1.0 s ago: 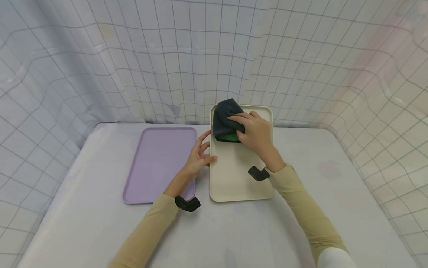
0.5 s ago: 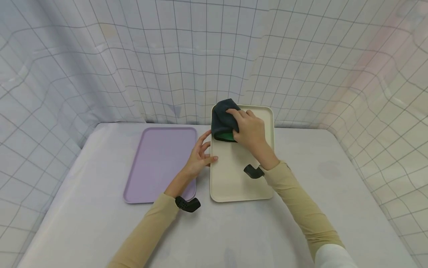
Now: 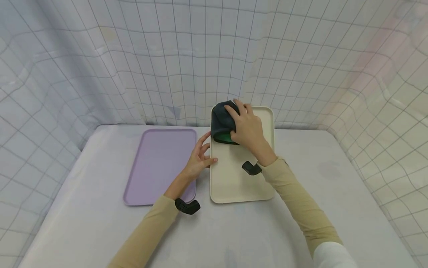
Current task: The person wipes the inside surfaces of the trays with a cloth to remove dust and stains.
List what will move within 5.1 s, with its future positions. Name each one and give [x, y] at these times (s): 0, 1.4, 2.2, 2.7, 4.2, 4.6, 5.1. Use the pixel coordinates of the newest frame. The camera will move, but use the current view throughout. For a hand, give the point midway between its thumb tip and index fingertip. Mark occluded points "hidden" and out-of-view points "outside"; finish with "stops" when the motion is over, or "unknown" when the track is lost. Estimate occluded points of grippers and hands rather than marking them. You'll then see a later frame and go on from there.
dark gray and green cloth: [229, 123] [234, 126] [233, 125] [238, 125] [251, 123] [255, 126] [260, 125]
left hand: [207, 146] [208, 146] [205, 147] [204, 148] [201, 148] stops
right hand: [223, 117] [218, 118] [215, 116] [221, 115] [237, 113] [242, 115] [246, 114]

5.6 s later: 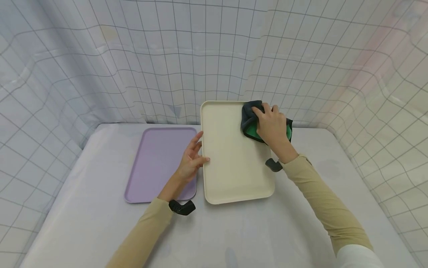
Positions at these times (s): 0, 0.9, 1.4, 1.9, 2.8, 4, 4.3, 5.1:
dark gray and green cloth: [263, 123] [265, 123] [264, 124] [261, 128] [251, 130] [236, 128] [234, 128] [230, 127]
right hand: [249, 112] [252, 111] [252, 113] [249, 116] [238, 117] [221, 116] [217, 116] [211, 116]

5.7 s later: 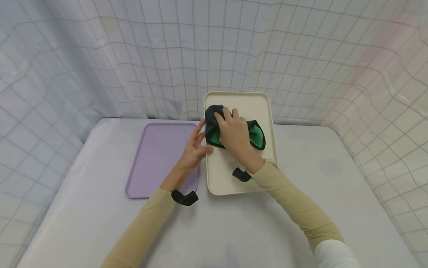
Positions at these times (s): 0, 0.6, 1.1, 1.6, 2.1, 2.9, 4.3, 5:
dark gray and green cloth: [231, 130] [230, 131] [233, 129] [236, 130] [238, 130] [246, 129] [265, 132] [267, 134]
right hand: [212, 119] [211, 121] [215, 119] [220, 119] [223, 120] [232, 119] [251, 120] [255, 120]

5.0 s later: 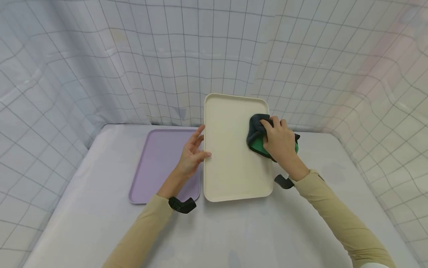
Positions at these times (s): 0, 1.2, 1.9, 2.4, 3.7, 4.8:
dark gray and green cloth: [270, 139] [267, 146] [263, 151] [259, 150] [245, 149] [235, 149]
right hand: [258, 126] [255, 134] [251, 140] [245, 141] [229, 139] [218, 138]

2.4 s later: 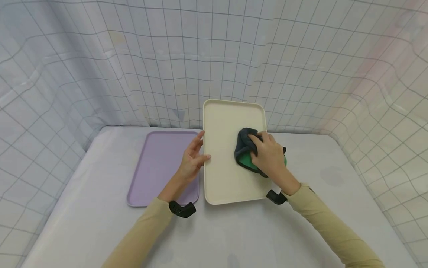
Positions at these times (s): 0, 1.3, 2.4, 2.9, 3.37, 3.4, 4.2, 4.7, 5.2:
dark gray and green cloth: [257, 152] [244, 150] [234, 150] [229, 150] [227, 150] [227, 150] [227, 156] [227, 158] [233, 159]
right hand: [244, 142] [228, 141] [217, 140] [211, 140] [209, 140] [208, 140] [207, 147] [209, 150] [214, 151]

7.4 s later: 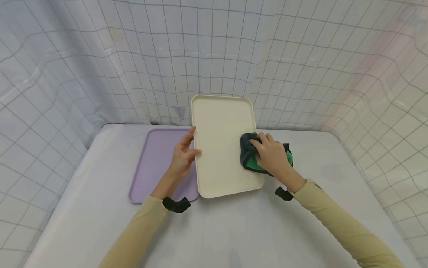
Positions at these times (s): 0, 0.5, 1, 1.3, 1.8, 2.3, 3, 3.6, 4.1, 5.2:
dark gray and green cloth: [263, 154] [265, 157] [265, 160] [262, 161] [254, 161] [249, 161] [241, 161] [236, 163] [233, 163] [229, 167]
right hand: [247, 145] [248, 148] [247, 153] [244, 153] [235, 154] [230, 154] [222, 154] [215, 154] [211, 155] [206, 161]

